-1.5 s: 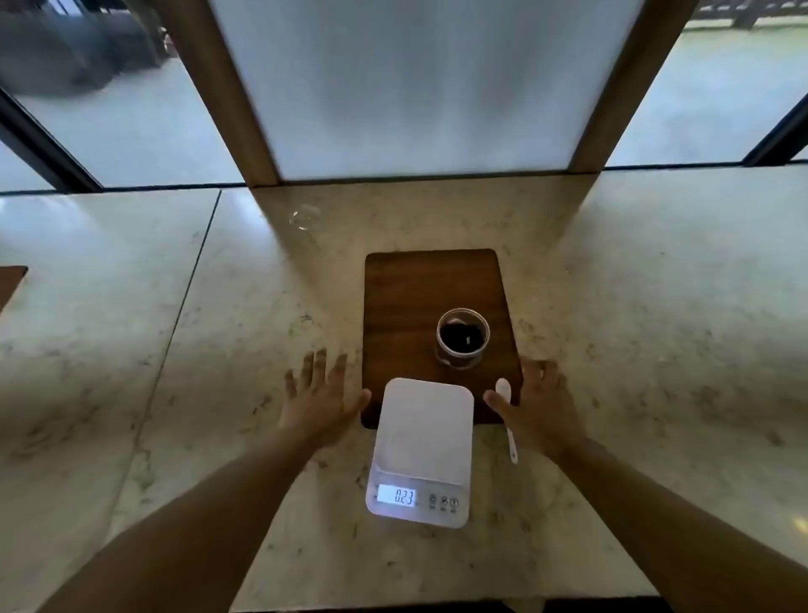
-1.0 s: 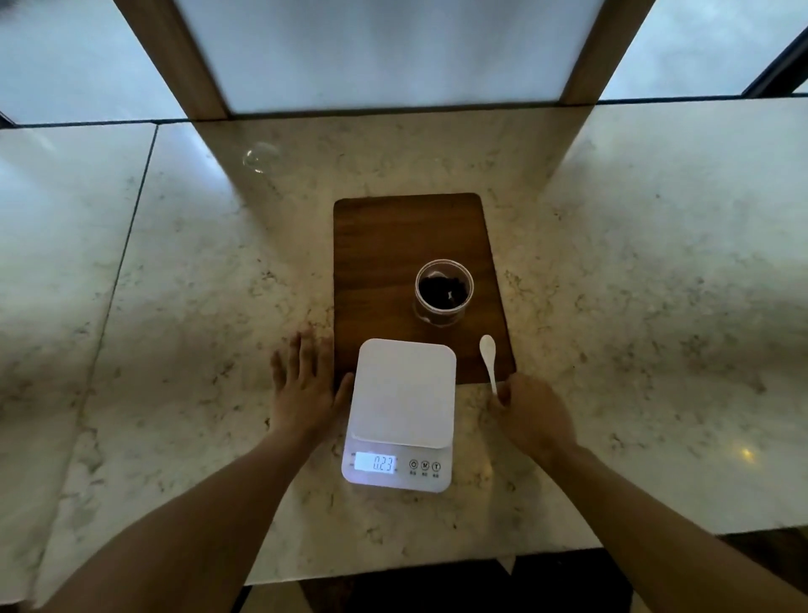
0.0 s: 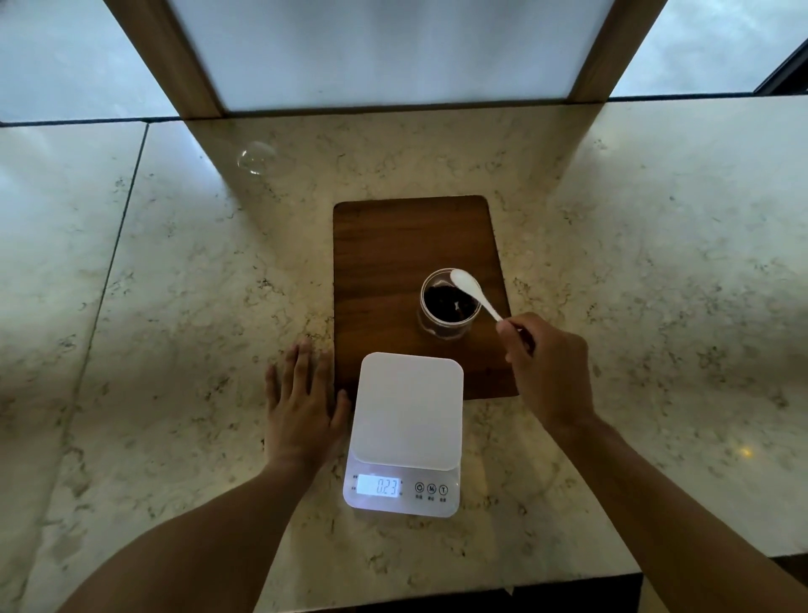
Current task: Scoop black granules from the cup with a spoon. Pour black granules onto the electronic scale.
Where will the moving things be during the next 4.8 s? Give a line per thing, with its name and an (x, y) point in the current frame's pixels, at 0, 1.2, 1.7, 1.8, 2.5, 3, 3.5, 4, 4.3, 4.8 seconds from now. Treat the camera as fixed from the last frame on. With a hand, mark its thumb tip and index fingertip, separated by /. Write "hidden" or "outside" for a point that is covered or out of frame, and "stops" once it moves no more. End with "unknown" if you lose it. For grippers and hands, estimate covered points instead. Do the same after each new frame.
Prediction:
small white plastic spoon: (481, 297) (463, 304) (463, 303) (464, 302) (464, 301) (475, 305) (473, 342) (449, 409) (447, 405) (444, 402)
right hand: (504, 321)/(502, 326) (482, 288)/(491, 312) (486, 288)/(493, 316) (487, 287)/(492, 315) (490, 288)/(492, 317) (502, 296)/(500, 324) (506, 332)/(502, 363) (481, 405)/(481, 433) (476, 404)/(474, 424) (475, 403)/(479, 422)

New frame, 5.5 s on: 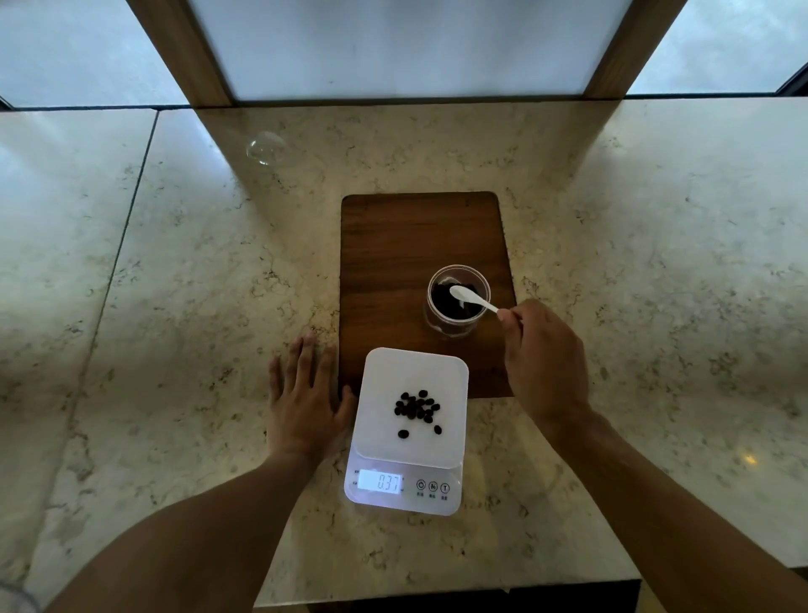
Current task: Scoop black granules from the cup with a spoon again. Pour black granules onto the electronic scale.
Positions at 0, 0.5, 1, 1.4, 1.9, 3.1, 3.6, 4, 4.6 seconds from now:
small white plastic spoon: (480, 301) (469, 294) (470, 304) (468, 304) (469, 304) (458, 384) (450, 397) (449, 386) (511, 380)
right hand: (505, 309)/(510, 327) (491, 286)/(502, 300) (489, 288)/(497, 315) (496, 290)/(499, 321) (499, 291)/(500, 320) (489, 376)/(494, 405) (477, 391)/(489, 417) (484, 389)/(492, 413) (523, 414)/(517, 411)

